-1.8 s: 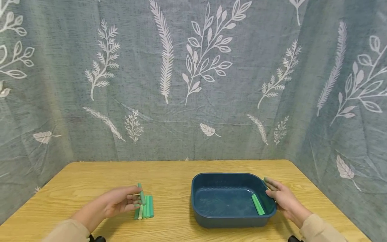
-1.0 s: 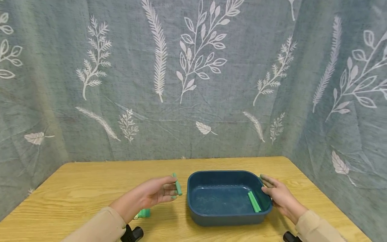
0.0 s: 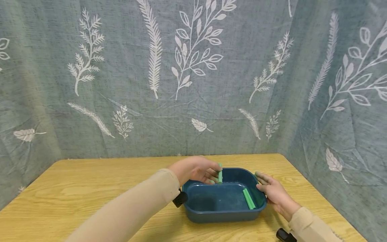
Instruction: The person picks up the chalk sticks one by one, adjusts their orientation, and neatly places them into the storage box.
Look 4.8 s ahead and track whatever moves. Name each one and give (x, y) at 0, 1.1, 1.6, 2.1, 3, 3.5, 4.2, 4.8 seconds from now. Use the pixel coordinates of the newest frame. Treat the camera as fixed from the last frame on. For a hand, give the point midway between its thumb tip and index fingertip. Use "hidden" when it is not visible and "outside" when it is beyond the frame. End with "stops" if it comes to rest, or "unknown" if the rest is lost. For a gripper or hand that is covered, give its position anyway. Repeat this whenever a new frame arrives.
dark green chalk stick: (220, 173) (238, 196) (243, 198) stops
left hand: (214, 169) (231, 190) (234, 191) (232, 181) (189, 181) (166, 184) (141, 183) (123, 185)

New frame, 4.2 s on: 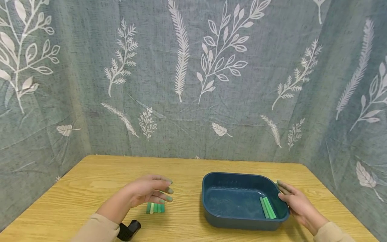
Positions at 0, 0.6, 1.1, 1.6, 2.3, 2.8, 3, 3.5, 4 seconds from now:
dark green chalk stick: (149, 208) (149, 208) (149, 208) (149, 208) (150, 201) (147, 202) (144, 201) (144, 202) (142, 194)
left hand: (165, 181) (148, 181) (139, 187) (140, 193) (142, 198) (142, 196) (142, 194) (139, 194) (137, 187)

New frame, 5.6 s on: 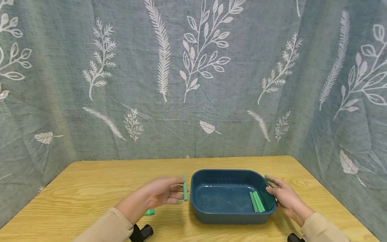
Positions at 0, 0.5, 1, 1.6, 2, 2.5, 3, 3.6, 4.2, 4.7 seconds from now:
dark green chalk stick: (185, 188) (209, 184) (228, 175) (242, 184) (246, 196) (248, 199) stops
left hand: (180, 179) (202, 177) (221, 170) (233, 177) (238, 188) (237, 191) (236, 189) (240, 191) (221, 176) (197, 177)

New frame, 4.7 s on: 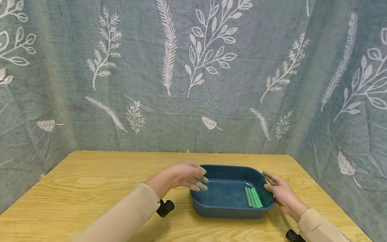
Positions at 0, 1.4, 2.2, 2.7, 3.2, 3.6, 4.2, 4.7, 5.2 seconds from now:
pale yellow-green chalk stick: (143, 194) (143, 194) (143, 194) (143, 194) (140, 197) (137, 197) (136, 197) (134, 196) (137, 189)
left hand: (198, 172) (146, 171) (132, 184) (134, 191) (133, 193) (134, 193) (133, 193) (130, 191) (131, 185)

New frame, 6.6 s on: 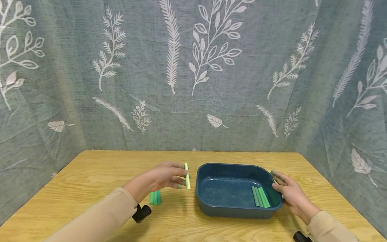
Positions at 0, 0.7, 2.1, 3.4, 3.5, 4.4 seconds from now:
pale yellow-green chalk stick: (187, 175) (211, 172) (248, 190) (252, 196) stops
left hand: (180, 168) (206, 165) (240, 184) (228, 169) (223, 167) (179, 170)

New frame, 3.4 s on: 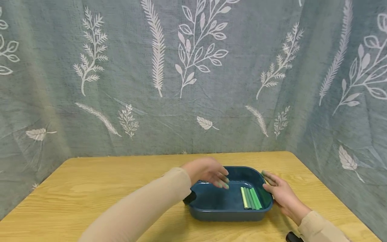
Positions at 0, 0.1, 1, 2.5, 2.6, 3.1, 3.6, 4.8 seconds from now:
left hand: (218, 172) (213, 170) (168, 175) (128, 194) stops

